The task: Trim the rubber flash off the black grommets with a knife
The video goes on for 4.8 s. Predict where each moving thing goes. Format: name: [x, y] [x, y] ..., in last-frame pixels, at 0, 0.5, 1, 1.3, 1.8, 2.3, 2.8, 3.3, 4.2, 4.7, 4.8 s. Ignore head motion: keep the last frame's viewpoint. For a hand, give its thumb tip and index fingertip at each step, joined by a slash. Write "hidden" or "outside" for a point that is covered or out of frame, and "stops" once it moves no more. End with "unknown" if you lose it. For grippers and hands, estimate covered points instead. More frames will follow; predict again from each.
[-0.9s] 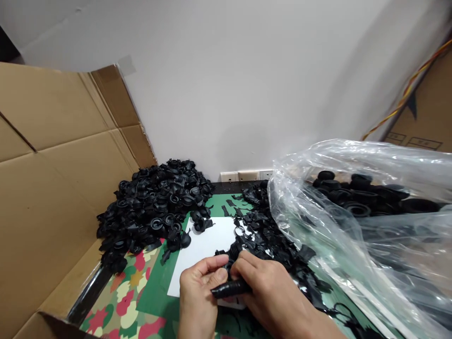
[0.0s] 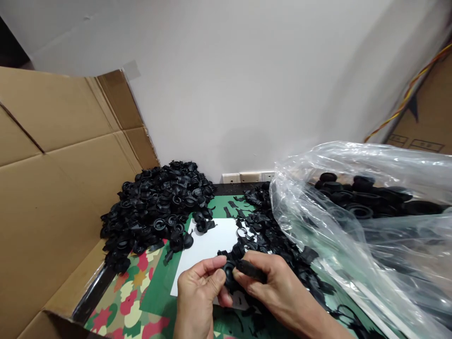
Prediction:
black ribbed rubber grommet: [230, 274] [232, 270] [230, 274] [233, 273] [232, 274] [234, 276] [233, 275] [229, 273] [229, 258] stops
black-handled trimming tool: [252, 271] [231, 286] [257, 264] [255, 264] [255, 259] [254, 256] [251, 255] [243, 270] [248, 255] [243, 257] [238, 259]
left hand: [228, 265]/[225, 260] [235, 268]/[230, 263] [228, 266]/[224, 261] [231, 266]/[227, 262] [231, 265]/[226, 260] [233, 266]/[229, 262] [232, 264]/[229, 261] [227, 265]/[223, 257] [227, 254]/[223, 251] [227, 254]/[224, 250] [227, 260]/[226, 249]
right hand: [240, 274]/[244, 291] [236, 285]/[237, 283] [239, 273]/[250, 287] [238, 275]/[246, 287] [241, 275]/[244, 283] [241, 278]/[248, 284] [241, 275]/[246, 281] [246, 278]/[236, 285] [242, 265]/[246, 267] [236, 259]/[237, 272] [241, 263]/[236, 272]

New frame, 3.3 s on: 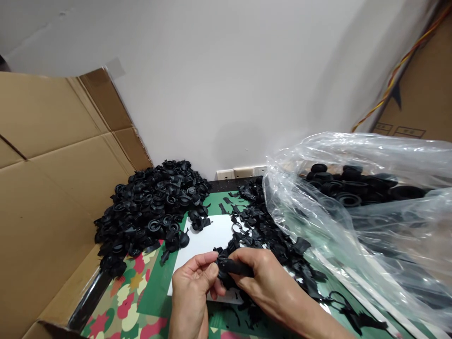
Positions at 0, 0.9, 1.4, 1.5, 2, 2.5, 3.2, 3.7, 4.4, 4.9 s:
black ribbed rubber grommet: [223, 271] [222, 257] [222, 257] [223, 255] [220, 251] [221, 249] [226, 255] stops
black-handled trimming tool: [237, 267] [241, 251] [237, 254] [232, 257] [239, 244] [240, 240] [237, 237] [238, 237] [238, 256] [235, 249]
left hand: [220, 264]/[217, 256] [221, 253]/[217, 249] [221, 253]/[218, 248] [221, 258]/[219, 248] [217, 246]/[213, 243] [219, 245]/[215, 242] [225, 247]/[225, 247] [225, 244]/[224, 245] [222, 244]/[218, 243] [225, 249]/[221, 244]
right hand: [240, 275]/[230, 283] [235, 262]/[239, 264] [230, 257]/[231, 270] [235, 260]/[230, 269] [234, 253]/[238, 255] [226, 249]/[233, 249] [230, 258]/[241, 256] [229, 254]/[240, 255] [237, 253]/[233, 261] [237, 255]/[233, 263]

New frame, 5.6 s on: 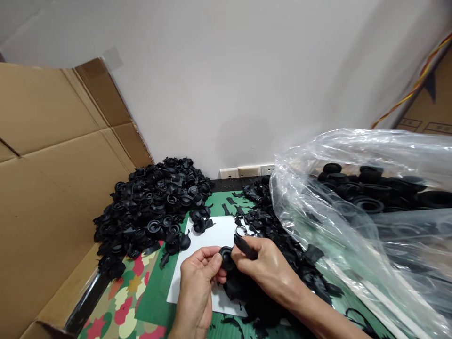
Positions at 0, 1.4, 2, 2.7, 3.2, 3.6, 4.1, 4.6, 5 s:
black ribbed rubber grommet: [227, 258] [233, 262] [231, 258] [228, 258] [223, 253] [220, 255] [223, 265] [223, 268] [228, 266]
black-handled trimming tool: [246, 249] [245, 245] [256, 238] [234, 263] [264, 235] [265, 235] [248, 256] [248, 256] [252, 249]
left hand: [227, 252]/[222, 251] [229, 257]/[229, 255] [230, 251]/[228, 253] [228, 264]/[230, 255] [220, 248]/[217, 250] [216, 248]/[215, 251] [228, 276]/[219, 254] [227, 280]/[220, 253] [233, 275]/[224, 245]
right hand: [241, 262]/[246, 263] [236, 262]/[232, 258] [240, 254]/[237, 249] [243, 264]/[237, 272] [249, 241]/[252, 248] [249, 234]/[255, 246] [223, 267]/[232, 271] [227, 266]/[235, 277] [230, 255]/[241, 271]

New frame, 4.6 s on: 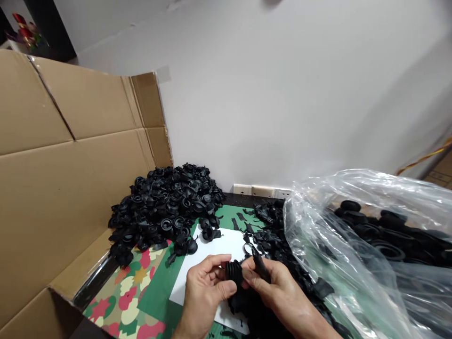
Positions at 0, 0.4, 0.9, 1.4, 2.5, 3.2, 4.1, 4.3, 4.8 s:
black ribbed rubber grommet: [234, 273] [239, 272] [236, 270] [234, 269] [222, 260] [235, 265] [245, 268] [237, 264] [236, 269]
black-handled trimming tool: [261, 267] [265, 262] [262, 264] [262, 262] [267, 257] [261, 261] [267, 252] [266, 254] [261, 261]
left hand: [237, 286]/[233, 259] [243, 282]/[238, 251] [238, 275]/[237, 256] [230, 275]/[231, 259] [222, 249]/[222, 262] [238, 280]/[238, 251] [242, 285]/[244, 254] [238, 272]/[235, 251] [239, 279]/[239, 255]
right hand: [239, 272]/[245, 285] [243, 262]/[251, 281] [244, 277]/[248, 279] [245, 273]/[248, 279] [244, 260]/[242, 257] [243, 263]/[248, 274] [248, 247]/[256, 271] [247, 251]/[250, 273] [243, 268]/[250, 278]

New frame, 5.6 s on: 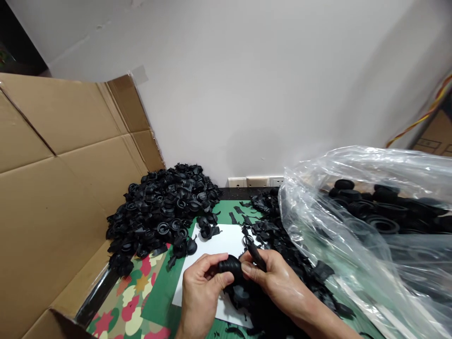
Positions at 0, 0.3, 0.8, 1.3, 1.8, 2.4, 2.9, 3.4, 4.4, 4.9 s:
black ribbed rubber grommet: [230, 268] [230, 269] [230, 269] [231, 269] [221, 263] [303, 290] [329, 283] [297, 282] [250, 274] [241, 279]
black-handled trimming tool: [256, 256] [256, 255] [255, 256] [255, 251] [263, 258] [367, 295] [398, 291] [357, 290] [284, 271] [281, 271]
left hand: [232, 273]/[230, 257] [231, 273]/[229, 257] [232, 275]/[231, 260] [228, 254]/[228, 265] [211, 243]/[221, 268] [321, 307]/[305, 274] [340, 300]/[326, 271] [305, 296]/[291, 267] [259, 295]/[248, 265] [244, 281]/[246, 271]
right hand: [235, 267]/[247, 277] [235, 265]/[248, 277] [235, 267]/[247, 278] [235, 256]/[247, 270] [241, 265]/[237, 259] [327, 291]/[318, 303] [362, 283]/[336, 291] [323, 284]/[306, 289] [255, 263]/[258, 279] [251, 268]/[262, 287]

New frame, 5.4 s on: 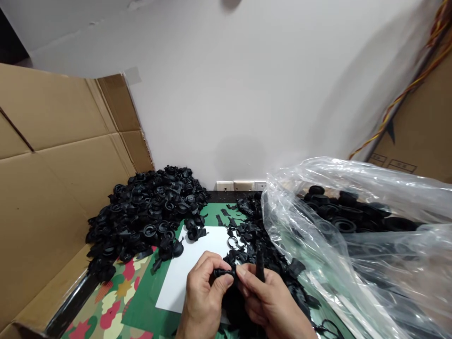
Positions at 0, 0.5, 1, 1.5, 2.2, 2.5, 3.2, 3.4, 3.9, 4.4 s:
black ribbed rubber grommet: [223, 276] [219, 277] [226, 277] [225, 280] [228, 281] [228, 282] [227, 286] stops
black-handled trimming tool: [260, 263] [316, 268] [257, 269] [259, 270] [259, 271] [261, 272] [289, 277] [288, 275] [284, 275] [281, 270]
left hand: [227, 275]/[232, 274] [224, 273]/[229, 278] [229, 275]/[236, 280] [236, 275]/[233, 283] [234, 276]/[237, 285] [232, 278]/[235, 288] [228, 285]/[236, 290] stops
right hand: [236, 263]/[245, 288] [302, 268]/[274, 274] [234, 273]/[240, 290] [235, 271]/[244, 290] [242, 269]/[251, 288] [241, 267]/[245, 289] [257, 276]/[256, 275] [253, 279]/[252, 277] [249, 279]/[249, 279] [254, 279]/[254, 297]

